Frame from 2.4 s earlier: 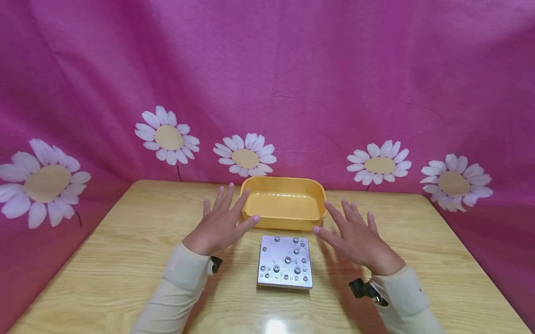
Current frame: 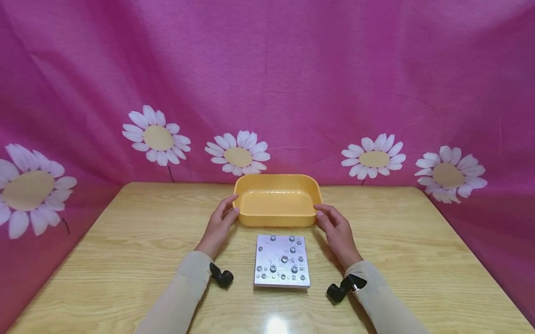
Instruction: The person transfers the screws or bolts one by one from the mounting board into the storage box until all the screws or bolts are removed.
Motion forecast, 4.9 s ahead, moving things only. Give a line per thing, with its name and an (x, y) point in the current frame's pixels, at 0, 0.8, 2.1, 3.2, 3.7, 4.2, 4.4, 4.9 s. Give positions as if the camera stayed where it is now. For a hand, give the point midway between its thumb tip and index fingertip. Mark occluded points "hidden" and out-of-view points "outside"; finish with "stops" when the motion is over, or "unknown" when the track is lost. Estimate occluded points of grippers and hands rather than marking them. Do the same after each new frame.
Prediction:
yellow plastic storage box: (278, 199) (279, 202) (277, 211) stops
right hand: (317, 207) (317, 213) (320, 221) (309, 236) (300, 243) (299, 241) stops

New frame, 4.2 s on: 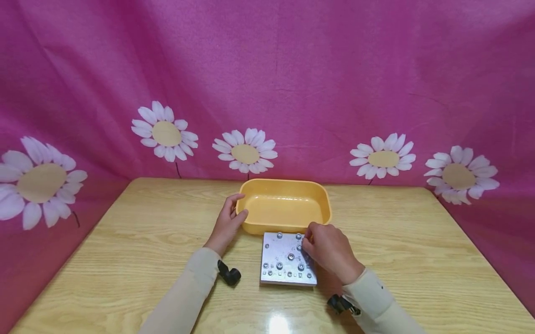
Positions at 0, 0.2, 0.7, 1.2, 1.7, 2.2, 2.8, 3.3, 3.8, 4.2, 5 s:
small metal screw: (306, 239) (305, 239) (304, 238) (304, 237) (304, 231) (302, 215) (292, 212) (288, 213) (288, 212) (291, 220) (291, 220)
right hand: (306, 238) (306, 238) (307, 234) (307, 233) (308, 223) (306, 209) (296, 210) (291, 211) (292, 209) (292, 207) (297, 206)

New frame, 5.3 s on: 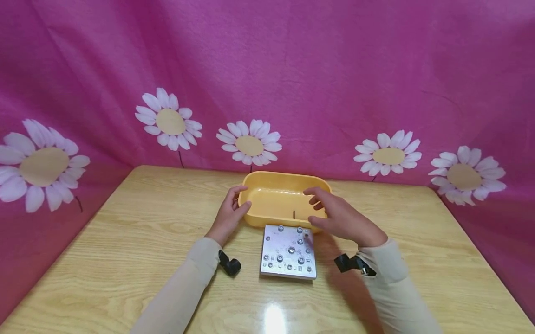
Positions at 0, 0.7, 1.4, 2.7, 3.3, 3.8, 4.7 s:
right hand: (307, 206) (315, 236) (310, 248) (309, 250) (310, 250) (308, 249) (308, 243)

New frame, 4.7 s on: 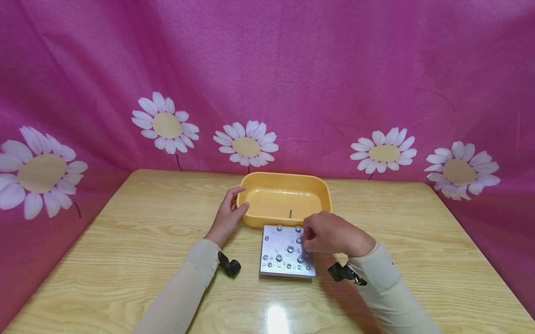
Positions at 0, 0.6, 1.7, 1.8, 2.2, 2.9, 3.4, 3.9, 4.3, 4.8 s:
small metal screw: (306, 247) (305, 245) (302, 230) (301, 225) (301, 215) (306, 207) stops
right hand: (307, 241) (306, 241) (305, 222) (306, 219) (305, 210) stops

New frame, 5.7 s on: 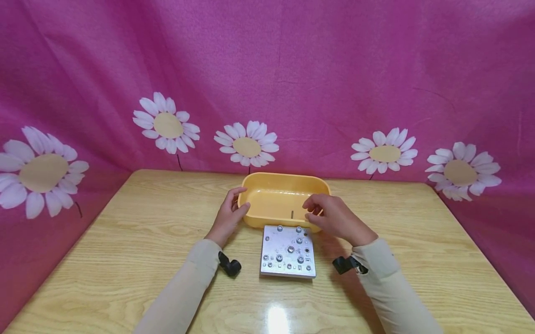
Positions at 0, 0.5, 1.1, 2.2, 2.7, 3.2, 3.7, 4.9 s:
right hand: (307, 211) (301, 219) (292, 240) (288, 248) (290, 249) stops

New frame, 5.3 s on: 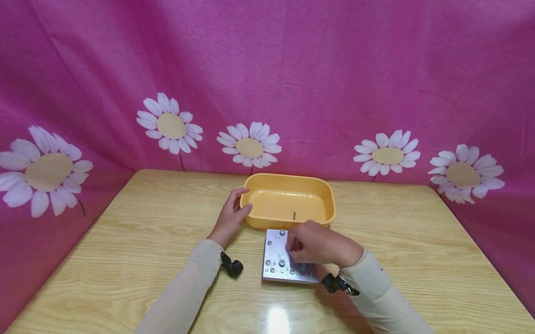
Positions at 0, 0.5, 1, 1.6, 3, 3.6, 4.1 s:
large metal bolt: (292, 251) (292, 250) (294, 245) (299, 227) (305, 211) stops
right hand: (290, 251) (293, 248) (296, 244) (301, 227) (308, 208) stops

